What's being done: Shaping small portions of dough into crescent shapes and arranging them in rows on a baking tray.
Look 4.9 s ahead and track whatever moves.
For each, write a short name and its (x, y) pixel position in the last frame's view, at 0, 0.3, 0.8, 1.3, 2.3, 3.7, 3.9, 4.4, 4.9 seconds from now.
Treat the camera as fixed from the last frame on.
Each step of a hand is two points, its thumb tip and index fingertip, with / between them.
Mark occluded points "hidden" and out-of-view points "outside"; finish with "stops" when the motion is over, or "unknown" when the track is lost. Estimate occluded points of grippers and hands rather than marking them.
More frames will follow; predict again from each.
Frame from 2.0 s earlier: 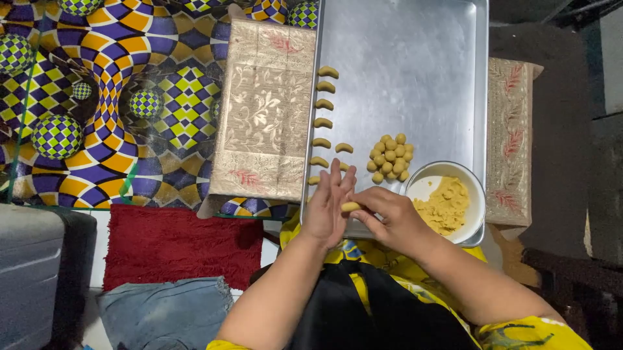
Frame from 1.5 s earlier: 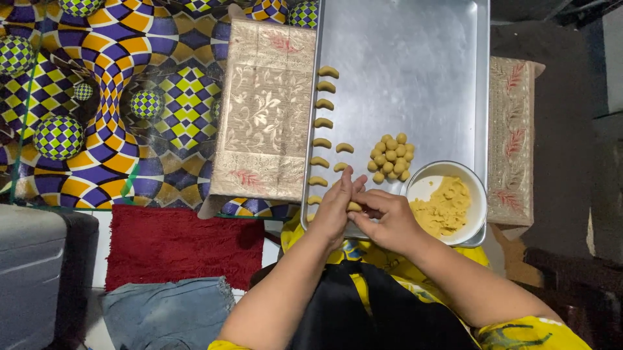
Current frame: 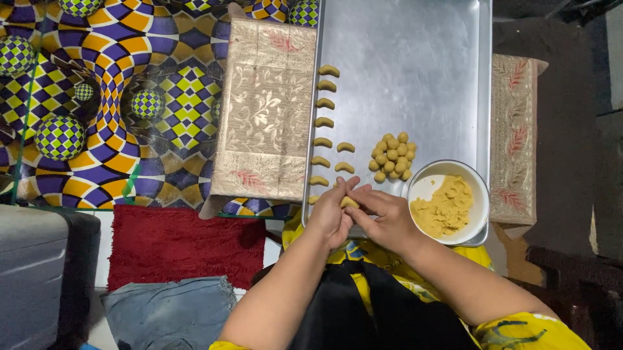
yellow dough piece: (349, 201) (346, 203) (345, 202) (347, 124) (339, 125) (346, 128) stops
left hand: (338, 178)/(354, 178) (340, 181)/(355, 181) (334, 177)/(345, 178) (327, 173)/(339, 174) (329, 174)/(344, 174) (309, 165)/(318, 162) (324, 170)/(338, 171) (309, 169)/(360, 171) (292, 174)/(351, 161)
right hand: (348, 208)/(348, 191) (347, 207)/(343, 199) (344, 204)/(340, 196) (352, 130)/(355, 120) (343, 131)/(340, 122) (375, 172)/(378, 166) (367, 174)/(379, 166) (335, 235)/(321, 174) (322, 252)/(329, 184)

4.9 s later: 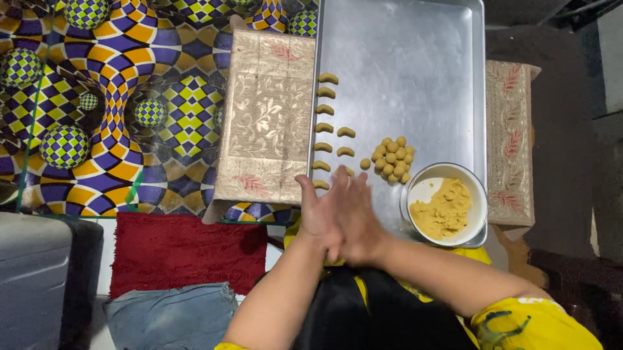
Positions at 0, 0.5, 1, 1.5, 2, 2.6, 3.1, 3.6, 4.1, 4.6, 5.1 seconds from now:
left hand: (294, 175)/(351, 163) (306, 177)/(371, 174) (318, 177)/(367, 174) (315, 177)/(351, 162) (310, 179)/(351, 176) (306, 181)/(357, 164) (306, 181)/(364, 173) (309, 176)/(371, 168) (314, 183)/(369, 180) (310, 182)/(350, 168) (300, 184)/(352, 166)
right hand: (323, 251)/(330, 185) (329, 210)/(353, 156) (327, 218)/(356, 153) (321, 253)/(338, 179) (317, 265)/(330, 188) (330, 218)/(352, 159) (338, 195)/(361, 148) (334, 215)/(355, 151) (330, 225)/(349, 161) (322, 256)/(334, 188) (327, 255)/(332, 188)

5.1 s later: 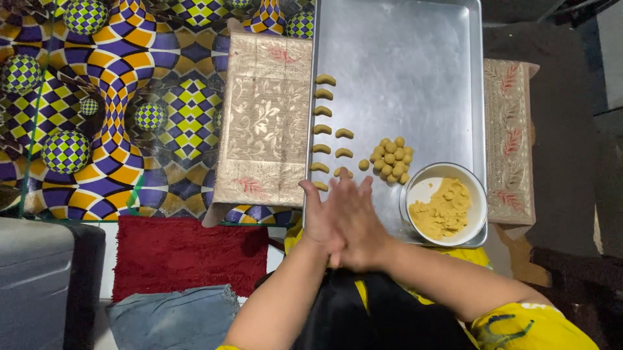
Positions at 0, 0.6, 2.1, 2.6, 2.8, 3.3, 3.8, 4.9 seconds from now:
yellow dough piece: hidden hidden hidden (348, 208) (352, 207) (356, 184) (359, 164) (343, 112)
left hand: (298, 186)/(350, 167) (307, 189)/(354, 166) (306, 189)/(351, 166) (297, 184)/(345, 168) (300, 186)/(339, 174) (363, 187)/(351, 174) (332, 178)/(323, 177) (328, 179)/(326, 174)
right hand: (326, 257)/(330, 190) (349, 207)/(362, 153) (340, 209)/(365, 151) (353, 217)/(358, 171) (346, 218)/(347, 198) (355, 213)/(363, 221) (358, 170)/(358, 163) (345, 119)/(347, 110)

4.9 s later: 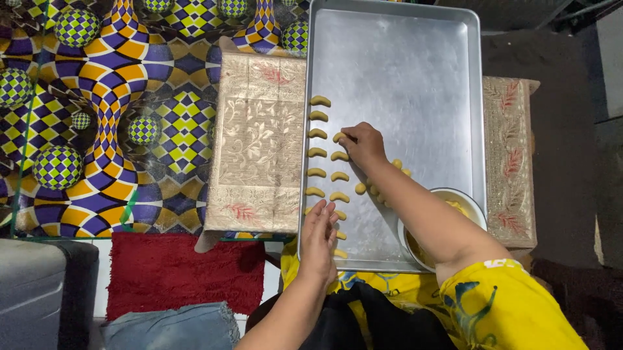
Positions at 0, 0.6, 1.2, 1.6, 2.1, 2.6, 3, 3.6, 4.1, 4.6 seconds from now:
left hand: (324, 209)/(322, 200) (319, 206)/(320, 201) (306, 215)/(351, 206) (309, 214)/(352, 215) (303, 206)/(358, 218) (320, 218)/(367, 207) (318, 217)/(367, 209) (304, 215)/(359, 201) (307, 216)/(370, 204) (317, 216)/(364, 207)
right hand: (341, 139)/(343, 130) (361, 197)/(360, 191) (319, 266)/(316, 209) (325, 277)/(326, 213) (322, 262)/(349, 198) (340, 251)/(363, 191) (333, 244)/(356, 196) (334, 279)/(345, 221) (338, 238)/(360, 193) (338, 253)/(354, 194)

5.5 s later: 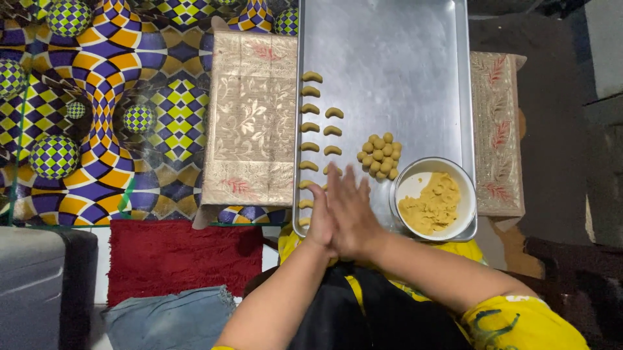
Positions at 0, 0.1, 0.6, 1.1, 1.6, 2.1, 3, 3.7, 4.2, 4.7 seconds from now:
left hand: (304, 183)/(353, 178) (298, 181)/(345, 169) (294, 179)/(357, 171) (305, 184)/(358, 178) (311, 172)/(361, 163) (297, 179)/(355, 171) (293, 182)/(346, 166) (297, 185)/(342, 166) (292, 188)/(341, 160) (295, 191)/(336, 169)
right hand: (323, 223)/(333, 173) (321, 247)/(328, 187) (330, 217)/(338, 167) (327, 208)/(342, 159) (318, 236)/(326, 180) (316, 258)/(322, 191) (324, 217)/(339, 166) (318, 250)/(326, 182) (325, 214)/(343, 161) (335, 194)/(352, 149)

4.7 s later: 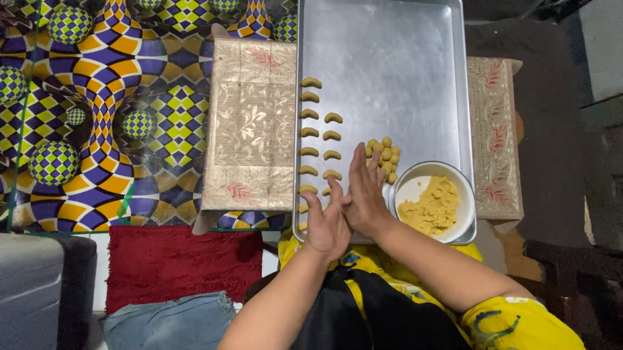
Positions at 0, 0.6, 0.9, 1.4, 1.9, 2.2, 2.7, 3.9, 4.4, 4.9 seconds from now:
yellow dough piece: (343, 212) (342, 210) (342, 208) (339, 206) (335, 205) (337, 205) hidden (343, 98) (332, 98) (332, 97)
left hand: (296, 194)/(337, 171) (297, 186)/(343, 166) (299, 188)/(344, 169) (297, 185)/(349, 173) (288, 185)/(331, 173) (299, 182)/(337, 170) (340, 183)/(338, 173) (333, 182)/(331, 178) (330, 184)/(331, 180) (328, 181)/(332, 178)
right hand: (336, 196)/(353, 151) (316, 240)/(331, 180) (333, 210)/(348, 157) (325, 235)/(331, 169) (333, 230)/(334, 195) (341, 212)/(334, 197) (349, 211)/(346, 213) (343, 103)/(345, 97) (332, 100)/(333, 95) (344, 103)/(348, 90)

